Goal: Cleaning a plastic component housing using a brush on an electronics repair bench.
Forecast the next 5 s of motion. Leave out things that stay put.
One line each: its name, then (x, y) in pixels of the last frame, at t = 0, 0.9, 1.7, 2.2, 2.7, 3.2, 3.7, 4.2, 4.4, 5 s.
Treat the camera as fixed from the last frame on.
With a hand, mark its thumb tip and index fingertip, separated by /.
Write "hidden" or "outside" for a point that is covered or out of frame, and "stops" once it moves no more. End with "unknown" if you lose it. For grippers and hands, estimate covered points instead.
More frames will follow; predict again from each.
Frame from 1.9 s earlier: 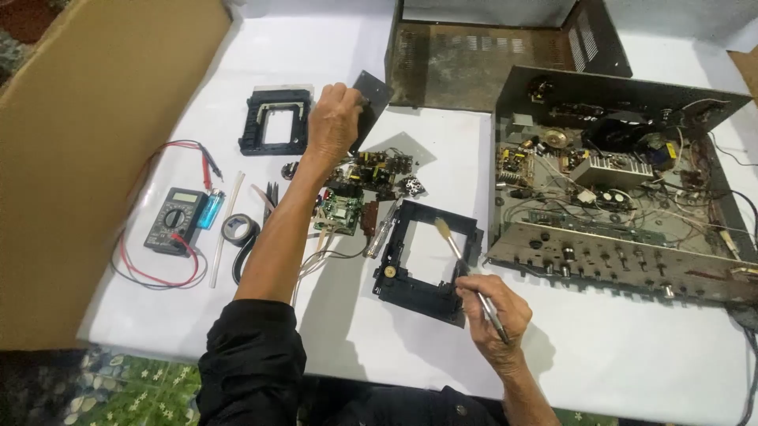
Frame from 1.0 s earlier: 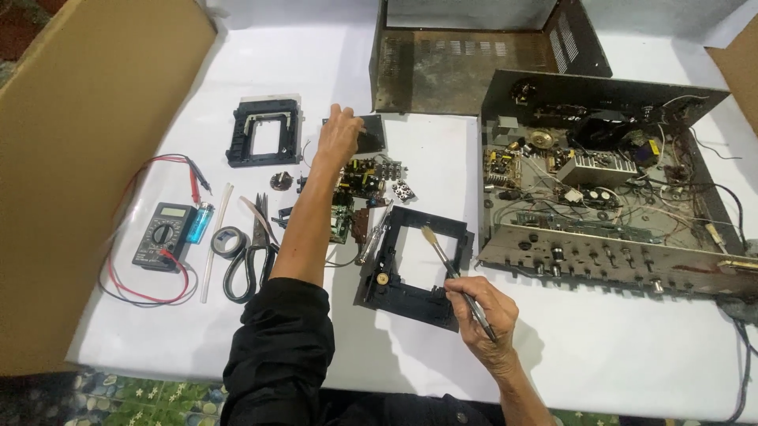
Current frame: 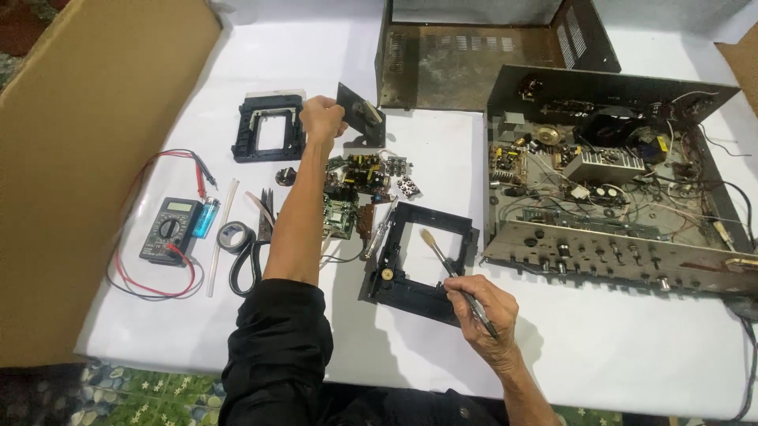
flat black cover plate: (361, 117) (324, 126) (316, 131) stops
black rectangular plastic housing frame: (423, 262) (423, 262) (419, 259) (425, 252) (407, 217) (400, 224) (398, 230) (400, 230) stops
paintbrush with dark handle: (459, 283) (455, 282) (479, 268) (476, 264) (452, 242) (417, 254) (420, 259) (439, 252) (494, 239) (419, 255)
left hand: (335, 115)/(336, 106) (295, 127)/(294, 122) (393, 227)/(372, 235) (396, 247)/(378, 240) (382, 224)/(379, 216) (384, 238)/(380, 228) (353, 233)/(384, 236) (361, 234)/(382, 225) (354, 235)/(380, 226) (365, 244)/(386, 234)
right hand: (450, 290)/(449, 283) (446, 291)/(445, 284) (475, 276)/(472, 266) (467, 265)/(466, 261) (441, 256)/(441, 243) (402, 277)/(405, 261) (413, 265)/(409, 261) (434, 260)/(426, 252) (497, 248)/(501, 232) (426, 269)/(412, 262)

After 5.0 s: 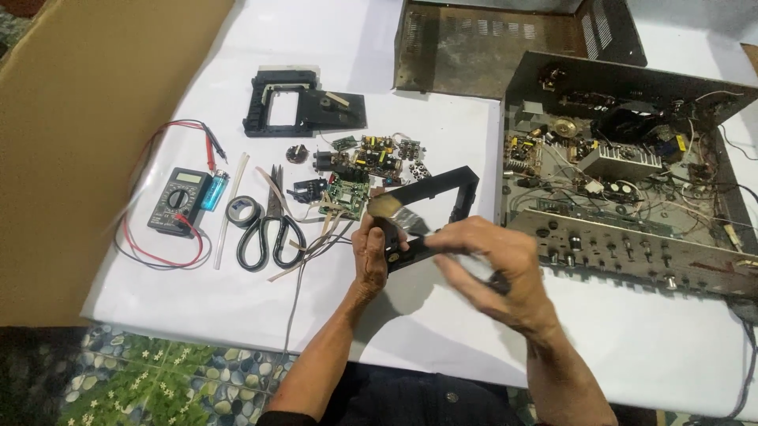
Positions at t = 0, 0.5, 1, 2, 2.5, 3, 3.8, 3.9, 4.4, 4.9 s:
paintbrush with dark handle: (437, 244) (454, 236) (474, 224) (452, 250) (411, 275) (416, 286) (422, 303) (448, 303) (463, 293) (421, 302)
left hand: (379, 230)/(399, 221) (376, 229)/(399, 216) (376, 231)/(400, 217) (374, 231)/(395, 215) (367, 224)/(392, 224) (361, 218)/(389, 207) (367, 217)/(387, 201) stops
right hand: (444, 257)/(430, 250) (453, 247)/(442, 238) (469, 231)/(463, 224) (450, 263)/(442, 248) (405, 287)/(404, 278) (413, 296)/(408, 288) (415, 313)/(415, 313) (444, 305)/(437, 306) (454, 296)/(455, 290) (415, 315)/(413, 306)

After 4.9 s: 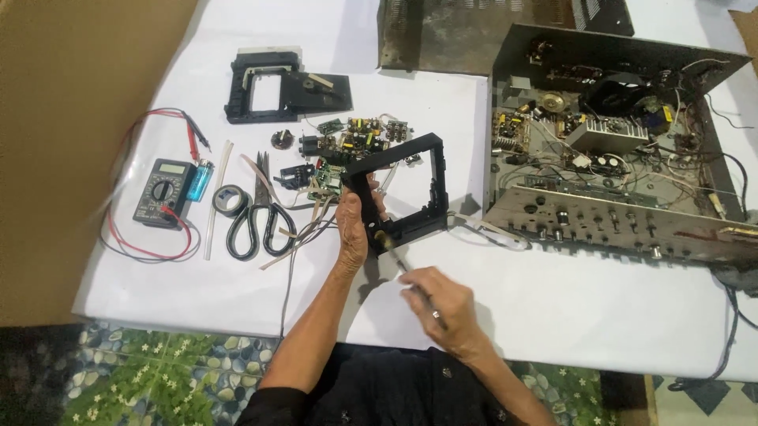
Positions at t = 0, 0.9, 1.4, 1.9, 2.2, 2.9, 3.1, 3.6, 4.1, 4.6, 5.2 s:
black rectangular plastic housing frame: (398, 193) (402, 155) (396, 159) (399, 154) (398, 155) (404, 157) (406, 159) (409, 160) (408, 158) (411, 158) (417, 160)
paintbrush with dark handle: (411, 277) (413, 218) (439, 182) (404, 184) (435, 174) (419, 188) (445, 179) (442, 180) (420, 190) (433, 195) (425, 207)
left hand: (353, 195)/(372, 179) (362, 144)/(380, 155) (364, 149)/(379, 152) (371, 154)/(378, 161) (375, 156)/(379, 164) (377, 161)/(378, 158) (379, 163)/(378, 153) (378, 163)/(375, 150) (381, 165)/(377, 148) (376, 166)/(377, 150) (389, 170)/(380, 154)
right hand: (406, 291)/(403, 282) (401, 220)/(398, 218) (434, 183)/(433, 186) (393, 190)/(391, 186) (430, 166)/(430, 170) (411, 184)/(413, 186) (437, 170)/(440, 176) (436, 170)/(433, 180) (406, 186)/(405, 190) (423, 185)/(425, 195) (401, 197)/(409, 210)

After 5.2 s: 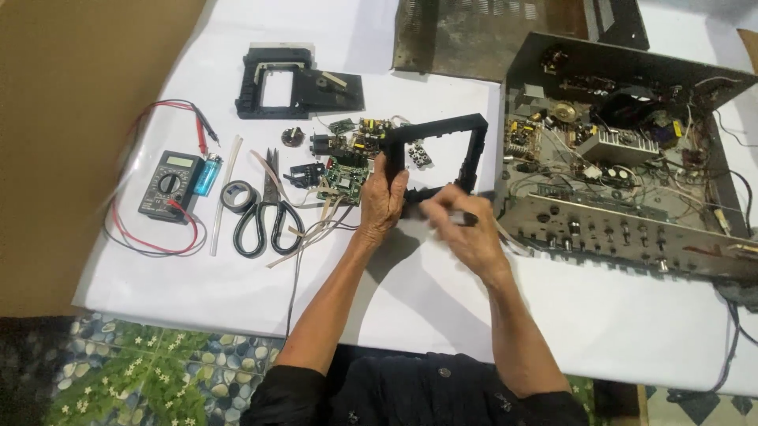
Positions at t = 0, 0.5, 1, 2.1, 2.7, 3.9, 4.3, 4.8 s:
paintbrush with dark handle: (443, 214) (476, 197) (476, 199) (492, 191) (498, 170) (484, 182) (483, 182) (515, 175)
right hand: (420, 204)/(426, 216) (467, 187)/(472, 200) (470, 195)/(474, 207) (475, 178)/(476, 191) (487, 161)/(491, 167) (475, 175)/(478, 171) (472, 184)/(473, 175) (524, 162)/(509, 162)

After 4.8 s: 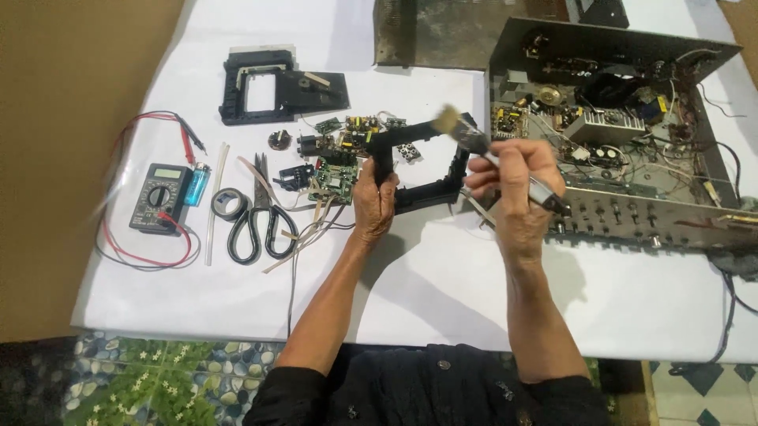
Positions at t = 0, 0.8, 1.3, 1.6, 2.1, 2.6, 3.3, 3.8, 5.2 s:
paintbrush with dark handle: (501, 162) (470, 178) (548, 172) (494, 178) (457, 180) (421, 185) (427, 182) (498, 170) (528, 196)
left hand: (390, 179)/(387, 162) (393, 180)/(388, 172) stops
right hand: (508, 149)/(493, 149) (469, 164)/(461, 165) (555, 158)/(541, 159) (480, 182)/(478, 176) (456, 189)/(441, 182) (418, 193)/(403, 183) (423, 194)/(409, 182) (497, 174)/(485, 162) (523, 200)/(517, 186)

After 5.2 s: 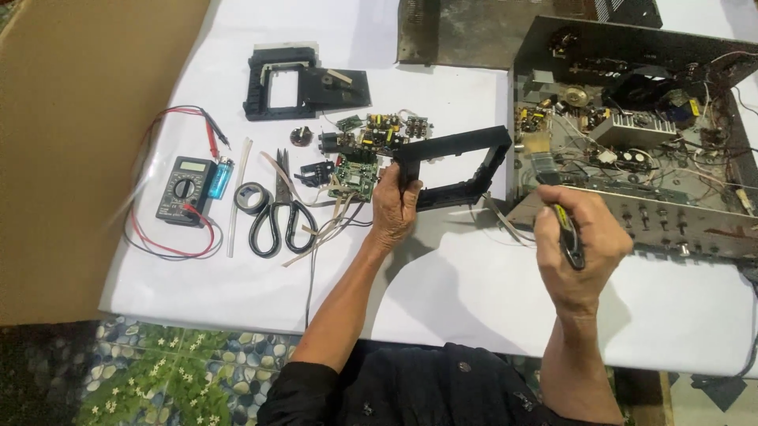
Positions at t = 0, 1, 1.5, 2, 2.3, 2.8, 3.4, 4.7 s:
paintbrush with dark handle: (555, 201) (447, 195) (446, 198) (444, 202) (444, 203) (444, 203) (456, 201) (453, 211)
left hand: (415, 181)/(410, 174) (418, 178)/(411, 161) (417, 175)/(413, 157) (419, 177)/(415, 161) (417, 177)/(411, 161) (418, 173)/(411, 161) (393, 170)/(410, 160) (414, 164)/(396, 146)
right hand: (551, 205)/(544, 191) (437, 210)/(435, 201) (437, 213)/(435, 203) (438, 214)/(436, 205) (437, 215)/(435, 207) (436, 215)/(434, 208) (445, 212)/(444, 202) (442, 222)/(443, 207)

